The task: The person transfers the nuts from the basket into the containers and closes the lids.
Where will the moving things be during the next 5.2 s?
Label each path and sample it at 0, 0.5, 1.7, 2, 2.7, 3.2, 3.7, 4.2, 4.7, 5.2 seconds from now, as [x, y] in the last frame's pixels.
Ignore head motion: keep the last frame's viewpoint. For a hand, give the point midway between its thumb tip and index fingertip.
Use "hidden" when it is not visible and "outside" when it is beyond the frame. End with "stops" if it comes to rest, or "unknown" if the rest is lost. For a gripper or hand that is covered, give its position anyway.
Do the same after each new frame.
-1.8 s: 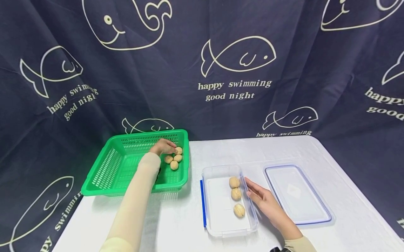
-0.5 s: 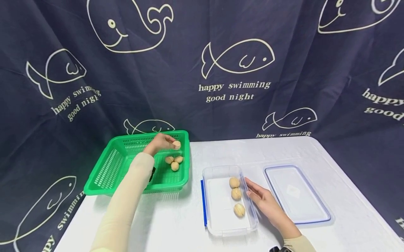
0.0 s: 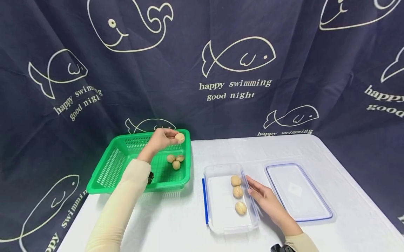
tan walnut: [180, 138] [192, 136] [226, 172] [228, 175] [226, 177] stops
left hand: [184, 138] [196, 137] [231, 173] [232, 176] [231, 177] [231, 179] [229, 176] [223, 158] [197, 133] [175, 136]

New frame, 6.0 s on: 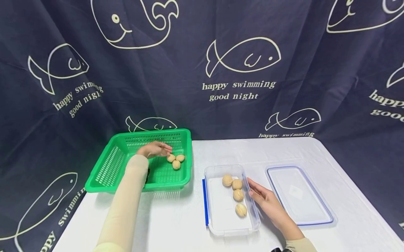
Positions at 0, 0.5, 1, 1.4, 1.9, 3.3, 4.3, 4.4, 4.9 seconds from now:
tan walnut: [171, 158] [171, 158] [172, 158] [171, 151] [173, 145] [193, 140] [222, 167] [224, 170] [230, 181]
left hand: [173, 152] [174, 158] [175, 159] [175, 152] [175, 144] [196, 139] [226, 167] [227, 171] [233, 183]

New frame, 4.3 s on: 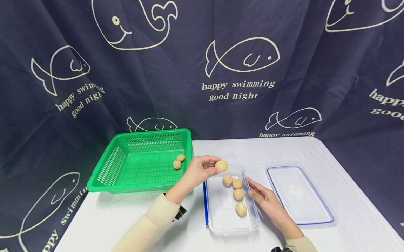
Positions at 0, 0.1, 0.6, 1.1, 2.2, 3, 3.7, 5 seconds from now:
tan walnut: [222, 166] [223, 170] [229, 181] [232, 185] [231, 191] stops
left hand: [225, 166] [227, 170] [233, 183] [235, 186] [234, 191] [220, 163] [185, 128] [181, 154]

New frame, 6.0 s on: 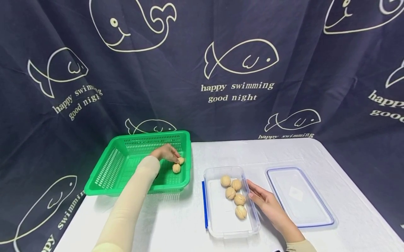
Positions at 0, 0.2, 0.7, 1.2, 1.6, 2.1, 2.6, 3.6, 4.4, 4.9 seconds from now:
tan walnut: [181, 160] [180, 160] [176, 149] [178, 142] [190, 142] [208, 153] [232, 188] [247, 224] [245, 226] [245, 226]
left hand: [183, 161] [183, 160] [179, 150] [181, 142] [191, 143] [210, 155] [235, 189] [250, 225] [249, 223] [236, 198]

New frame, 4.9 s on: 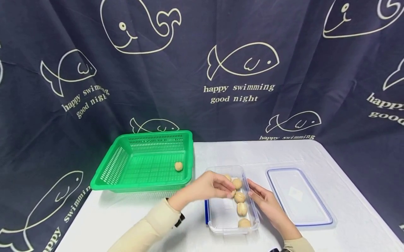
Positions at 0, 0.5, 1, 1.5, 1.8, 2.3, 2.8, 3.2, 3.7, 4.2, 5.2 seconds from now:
tan walnut: [179, 167] [179, 167] [179, 167] [179, 167] [179, 167] [179, 167] [181, 168] [181, 174] [180, 179] [180, 179] [182, 156]
left hand: [236, 195] [208, 148] [186, 128] [182, 141] [181, 153] [179, 161] [181, 167] [183, 171] [183, 178] [183, 181] [185, 156]

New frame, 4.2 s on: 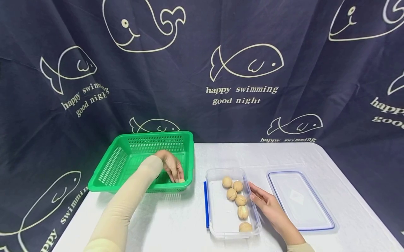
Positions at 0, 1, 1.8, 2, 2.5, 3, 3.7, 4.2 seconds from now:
tan walnut: [181, 181] [183, 158] [209, 155] [217, 166] [231, 190] [235, 197] [234, 203] [231, 205]
left hand: [183, 183] [186, 157] [210, 156] [218, 166] [232, 190] [237, 198] stops

